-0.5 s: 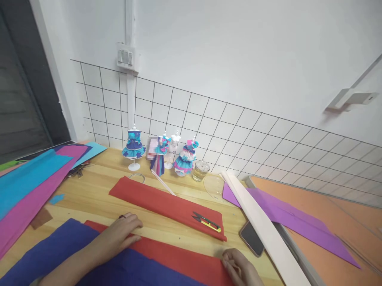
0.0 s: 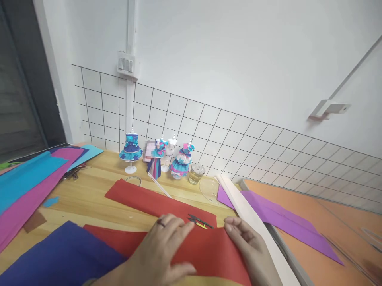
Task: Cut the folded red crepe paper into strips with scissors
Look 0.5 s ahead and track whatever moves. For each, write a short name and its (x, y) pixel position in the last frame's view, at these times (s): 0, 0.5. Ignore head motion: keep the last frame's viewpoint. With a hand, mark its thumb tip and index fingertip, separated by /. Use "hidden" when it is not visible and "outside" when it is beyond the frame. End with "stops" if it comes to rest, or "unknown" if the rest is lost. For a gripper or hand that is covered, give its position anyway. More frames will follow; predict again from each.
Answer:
folded red crepe paper: (188, 248) (194, 204)
left hand: (192, 266)/(193, 224) (193, 197)/(204, 182)
right hand: (226, 223)/(224, 224) (223, 197)/(198, 180)

